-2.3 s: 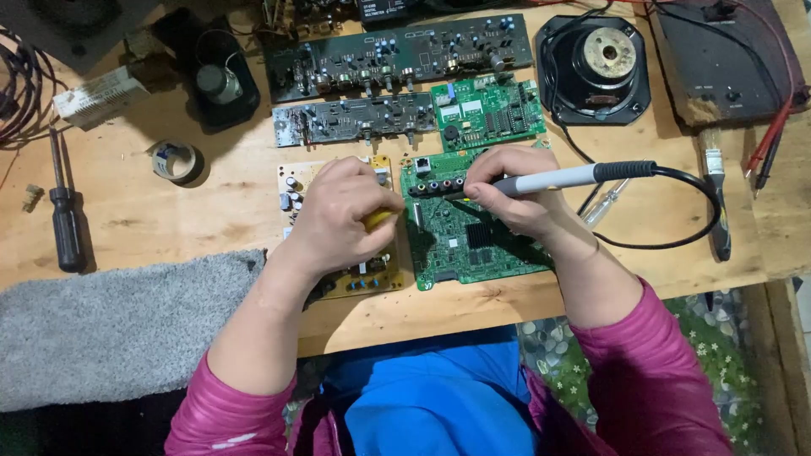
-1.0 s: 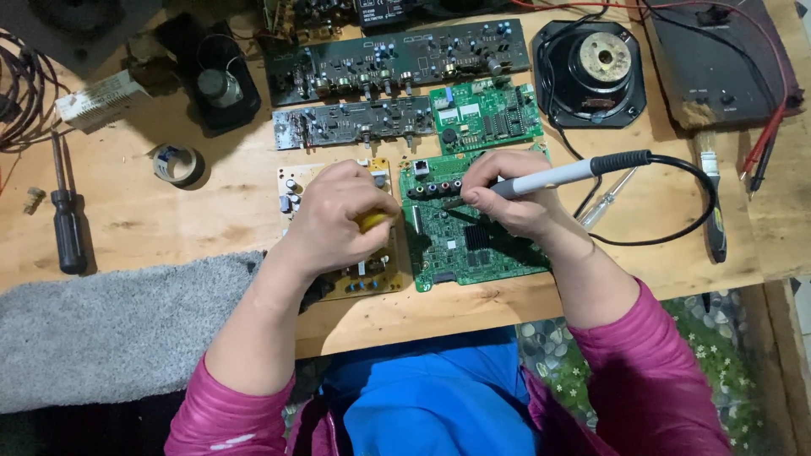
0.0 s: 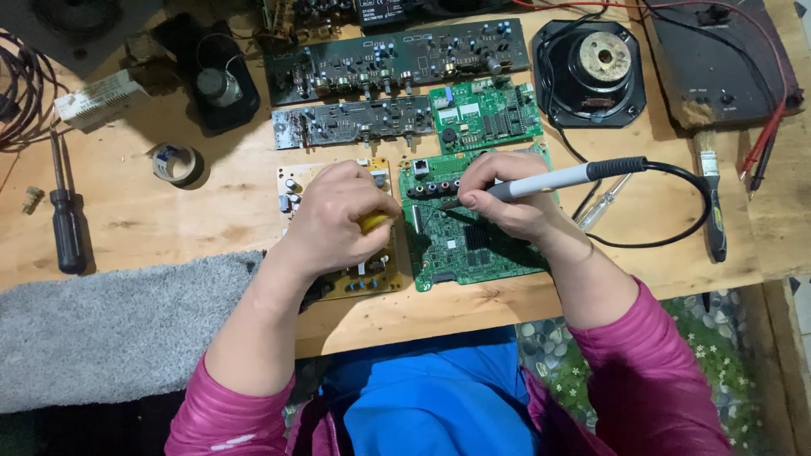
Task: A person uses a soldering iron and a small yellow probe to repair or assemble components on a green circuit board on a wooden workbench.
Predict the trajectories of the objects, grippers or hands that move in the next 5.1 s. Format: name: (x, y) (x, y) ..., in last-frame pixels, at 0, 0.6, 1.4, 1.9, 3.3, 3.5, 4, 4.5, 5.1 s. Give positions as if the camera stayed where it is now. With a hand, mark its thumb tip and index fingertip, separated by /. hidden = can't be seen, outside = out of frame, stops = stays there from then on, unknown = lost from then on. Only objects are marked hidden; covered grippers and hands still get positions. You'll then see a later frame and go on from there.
grey and white soldering iron: (542, 181) (545, 180) (542, 182) (546, 180) (547, 155) (547, 147) (554, 148) stops
right hand: (456, 189)/(459, 200) (457, 192)/(465, 205) (456, 193)/(464, 203) (459, 190)/(464, 201) (466, 173)/(472, 186) (468, 163)/(475, 179) (473, 163)/(482, 179) (470, 162)/(480, 178) (471, 169)/(481, 185)

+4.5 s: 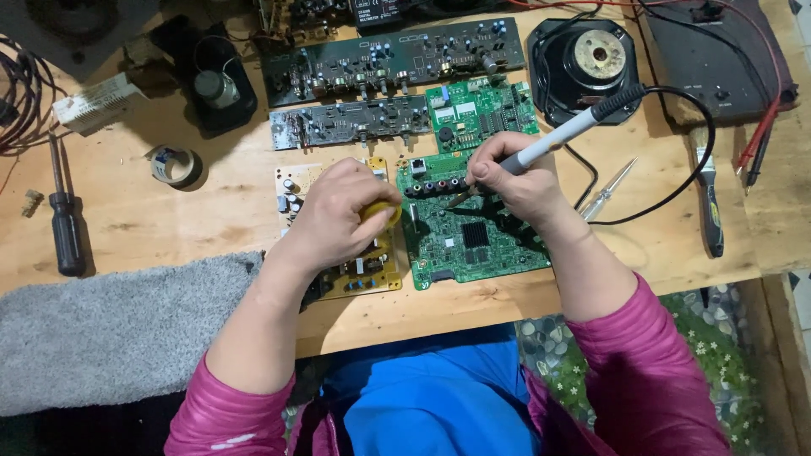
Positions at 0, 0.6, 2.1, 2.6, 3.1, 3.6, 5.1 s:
left hand: (391, 205)/(398, 205) (392, 207)/(397, 207) (405, 238)/(401, 247) (408, 240)/(401, 250) (412, 241)/(403, 249) (406, 233)/(401, 247) (394, 230)/(405, 238)
right hand: (466, 160)/(476, 176) (467, 167)/(477, 183) (462, 172)/(473, 185) (462, 172)/(474, 186) (461, 174)/(474, 187) (462, 178)/(476, 190) (460, 183)/(476, 195)

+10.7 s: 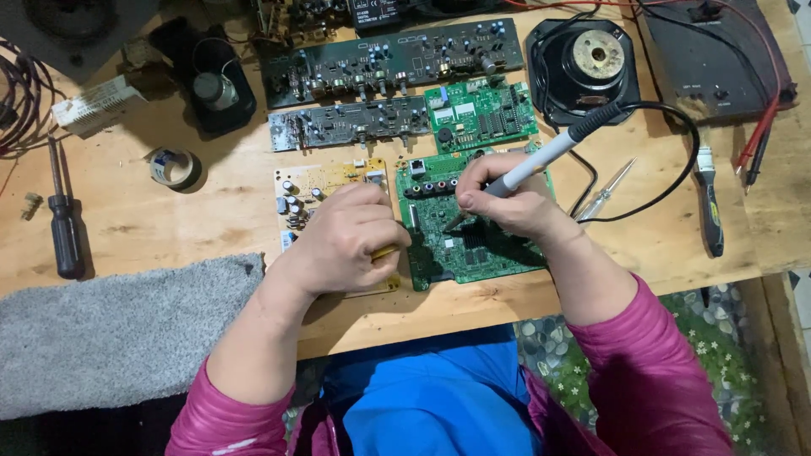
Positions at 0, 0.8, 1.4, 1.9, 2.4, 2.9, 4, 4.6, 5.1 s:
grey and white soldering iron: (532, 163) (532, 163) (538, 159) (531, 169) (526, 173) stops
right hand: (452, 196)/(468, 206) (455, 194)/(473, 206) (459, 198)/(473, 208) (452, 214)/(468, 221) (445, 214)/(463, 223) (443, 217)/(459, 224) stops

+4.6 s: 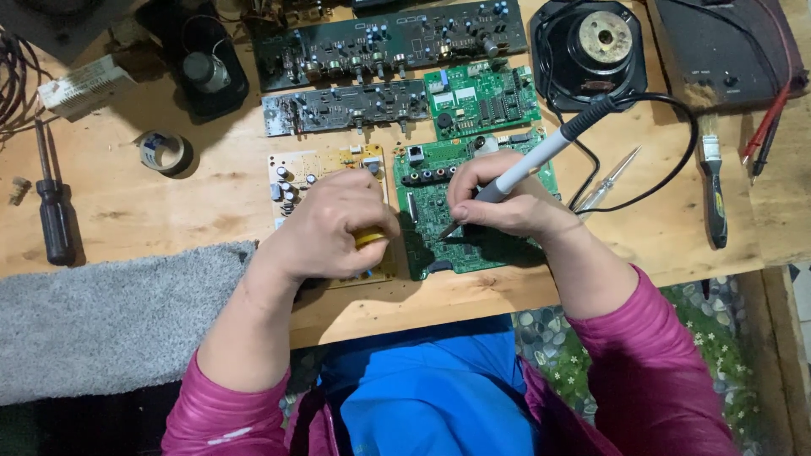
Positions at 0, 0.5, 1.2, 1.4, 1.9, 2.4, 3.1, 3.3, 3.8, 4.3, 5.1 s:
grey and white soldering iron: (526, 163) (523, 164) (521, 166) (522, 166) (521, 166) (522, 166) (520, 167) (518, 168) (514, 170) (518, 168) (512, 176)
right hand: (444, 212)/(460, 218) (443, 211)/(458, 219) (442, 216)/(458, 222) (440, 216)/(457, 222) (440, 218)/(456, 223) (444, 220)/(458, 225) (444, 224)/(459, 227) (443, 223)/(456, 228) (439, 224)/(452, 229) (439, 224)/(454, 229) (433, 231)/(446, 233)

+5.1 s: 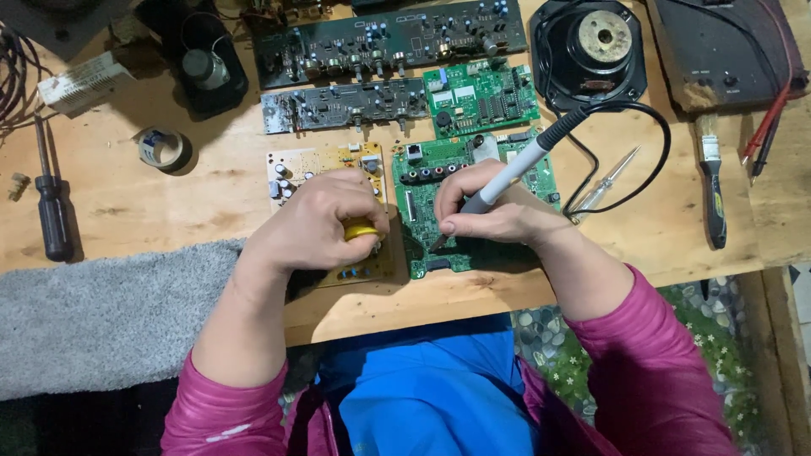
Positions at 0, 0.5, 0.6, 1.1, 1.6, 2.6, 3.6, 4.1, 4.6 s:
small yellow solder spool: (360, 231) (356, 226) (356, 226) (358, 226) (360, 229) (349, 226) stops
left hand: (375, 231)/(379, 235) (372, 229)/(378, 229) (371, 229)/(377, 230) (376, 229)/(379, 231) (379, 229)/(380, 232) (365, 228)/(370, 229) (363, 227)/(369, 228) (362, 225)/(369, 227) (358, 222)/(368, 223)
right hand: (430, 228)/(444, 231) (430, 221)/(443, 226) (431, 223)/(444, 227) (430, 221)/(443, 226) (434, 217)/(449, 222) (434, 216)/(449, 221) (432, 219)/(447, 222) (428, 220)/(444, 223) (430, 212)/(446, 218)

